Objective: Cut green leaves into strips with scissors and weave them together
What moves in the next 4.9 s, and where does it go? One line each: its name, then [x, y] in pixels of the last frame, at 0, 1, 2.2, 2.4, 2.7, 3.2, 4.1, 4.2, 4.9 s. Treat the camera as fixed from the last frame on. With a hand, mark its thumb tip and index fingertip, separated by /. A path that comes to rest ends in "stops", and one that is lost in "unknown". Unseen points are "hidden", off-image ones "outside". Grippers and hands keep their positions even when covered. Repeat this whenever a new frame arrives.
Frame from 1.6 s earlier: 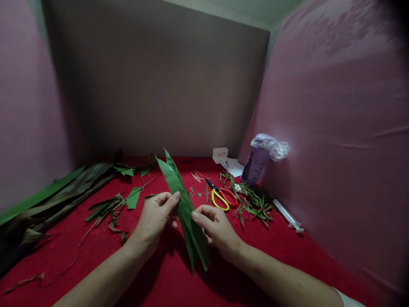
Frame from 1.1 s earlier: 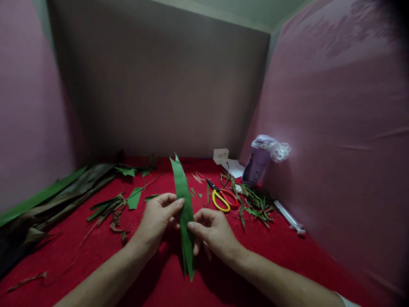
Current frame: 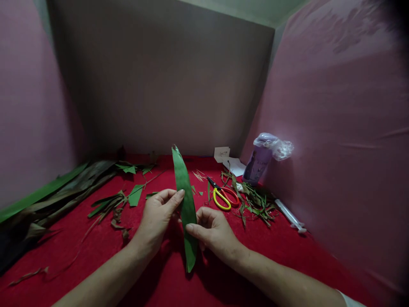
long pointed green leaf: [186, 208] [198, 216] [188, 210] [185, 214] [180, 215] [178, 217] [180, 217] [183, 215] [188, 203]
long pointed green leaf: [187, 210] [198, 217] [190, 212] [186, 216] [181, 217] [180, 218] [181, 218] [185, 217] [189, 204]
left hand: [186, 192]/[184, 202] [190, 199]/[191, 192] [183, 194]/[183, 192] [173, 184]/[173, 183] [166, 181]/[165, 180] [163, 180]/[162, 182] [165, 181]/[166, 181] [169, 182]/[172, 182] [191, 204]/[190, 205]
right hand: [186, 226]/[196, 228] [199, 218]/[202, 225] [190, 222]/[197, 230] [189, 228]/[197, 234] [187, 234]/[195, 240] [187, 237]/[195, 242] [185, 233]/[193, 238] [186, 230]/[194, 236] [192, 214]/[195, 223]

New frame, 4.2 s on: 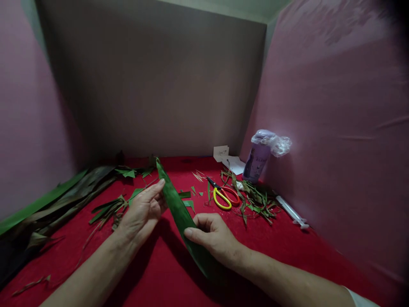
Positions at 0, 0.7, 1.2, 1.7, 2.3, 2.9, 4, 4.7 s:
scissors with yellow and red handles: [222, 193] [222, 193] [222, 193] [222, 193] [215, 184] [213, 188] [233, 269] [226, 260]
long pointed green leaf: [182, 217] [186, 204] [190, 204] [185, 206] [184, 206] [181, 201] stops
long pointed green leaf: [183, 219] [188, 206] [191, 206] [187, 208] [186, 207] [182, 202] stops
left hand: [167, 185]/[170, 185] [189, 206]/[189, 207] [192, 211]/[187, 210] [184, 209]/[177, 208] [190, 212]/[187, 209] [187, 207]/[181, 205] stops
right hand: [184, 232]/[194, 237] [191, 216]/[195, 225] [192, 218]/[200, 222] [191, 216]/[199, 220] [212, 197]/[212, 201] [217, 197]/[213, 185] [222, 291]/[225, 279] [206, 272]/[217, 265]

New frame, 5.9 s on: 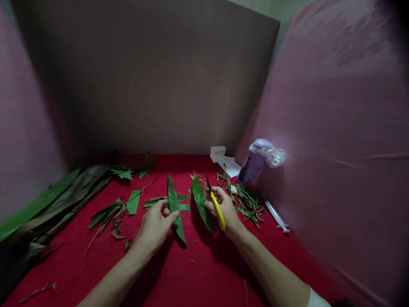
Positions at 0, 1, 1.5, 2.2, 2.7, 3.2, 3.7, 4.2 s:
scissors with yellow and red handles: [215, 203] [198, 232] [201, 227] [209, 220] [209, 221] [209, 223] [203, 231] [200, 239]
long pointed green leaf: [201, 204] [129, 174] [150, 187] [153, 192] [156, 194] [153, 193] [144, 183] [140, 178]
left hand: [180, 210]/[173, 201] [137, 186]/[130, 187] [154, 194]/[148, 198] [163, 199]/[152, 209] [165, 200]/[156, 207] [164, 200]/[156, 206] [157, 193]/[153, 192] [149, 188]/[144, 189]
right hand: [205, 202]/[208, 192] [185, 244]/[190, 220] [186, 231]/[195, 220] [199, 212]/[199, 212] [199, 213]/[198, 215] [197, 214]/[199, 218] [189, 224]/[195, 227] [188, 238]/[190, 236]

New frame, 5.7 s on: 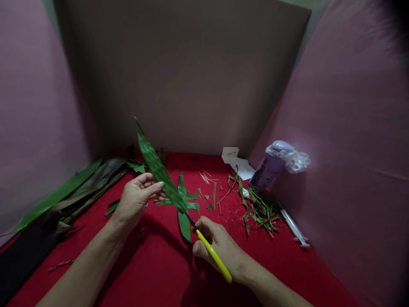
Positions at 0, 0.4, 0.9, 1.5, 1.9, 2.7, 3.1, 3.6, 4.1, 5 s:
long pointed green leaf: [160, 171] [160, 171] [159, 171] [161, 172] [164, 175] [170, 180] [170, 180] [175, 184] [177, 187] [181, 193]
left hand: [166, 184]/[158, 182] [166, 185]/[158, 182] [166, 185]/[161, 183] [167, 187]/[160, 181] [170, 189]/[165, 184] [174, 192]/[169, 188] [174, 193]/[169, 189] [177, 195]/[174, 190] [180, 197]/[175, 192] [183, 203]/[181, 196]

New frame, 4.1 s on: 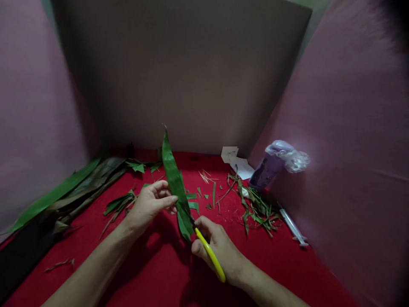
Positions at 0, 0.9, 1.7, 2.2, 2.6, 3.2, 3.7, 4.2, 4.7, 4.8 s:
long pointed green leaf: [176, 187] [180, 193] [186, 200] [189, 205] [187, 208] [186, 208] [197, 231] [192, 229] [195, 232] [196, 236]
left hand: [179, 197]/[174, 191] [183, 202]/[180, 196] [188, 209]/[182, 199] [187, 200]/[184, 198] [181, 195]/[177, 200] [182, 199]/[174, 203] [193, 213]/[187, 217] [184, 196]/[180, 203] [193, 208]/[188, 213] [194, 211]/[189, 215]
right hand: [187, 246]/[194, 238] [188, 244]/[194, 234] [190, 239]/[194, 233] [189, 237]/[196, 234] [187, 243]/[195, 237] [187, 244]/[194, 236] [195, 235]/[195, 228] [188, 244]/[195, 238] [193, 237]/[194, 228] [194, 236]/[195, 229]

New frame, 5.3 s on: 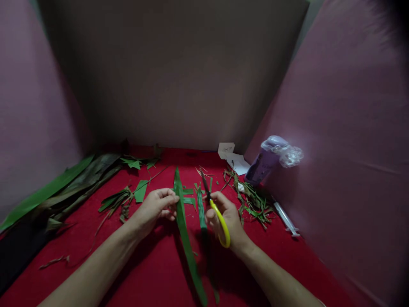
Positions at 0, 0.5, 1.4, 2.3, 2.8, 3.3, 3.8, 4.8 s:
scissors with yellow and red handles: [215, 211] [217, 198] [225, 202] stops
long pointed green leaf: [184, 234] [189, 244] [190, 246] [194, 242] [193, 241] [190, 234] [189, 229] [183, 227]
narrow green leaf strip: [204, 229] [208, 242] [205, 231] [196, 242] [195, 242] [193, 236] [191, 231] [185, 229]
left hand: [182, 198]/[177, 202] [185, 200]/[179, 205] [188, 204]/[181, 205] [188, 202]/[183, 204] [185, 199]/[179, 199] [184, 199]/[172, 192] [182, 198]/[171, 189] [175, 195]/[164, 187]
right hand: [205, 209]/[208, 203] [224, 201]/[221, 200] [197, 216]/[200, 214] [192, 220]/[193, 224] [187, 226]/[191, 222] [187, 228]/[190, 224] [189, 237]/[188, 228] [192, 238]/[180, 242]

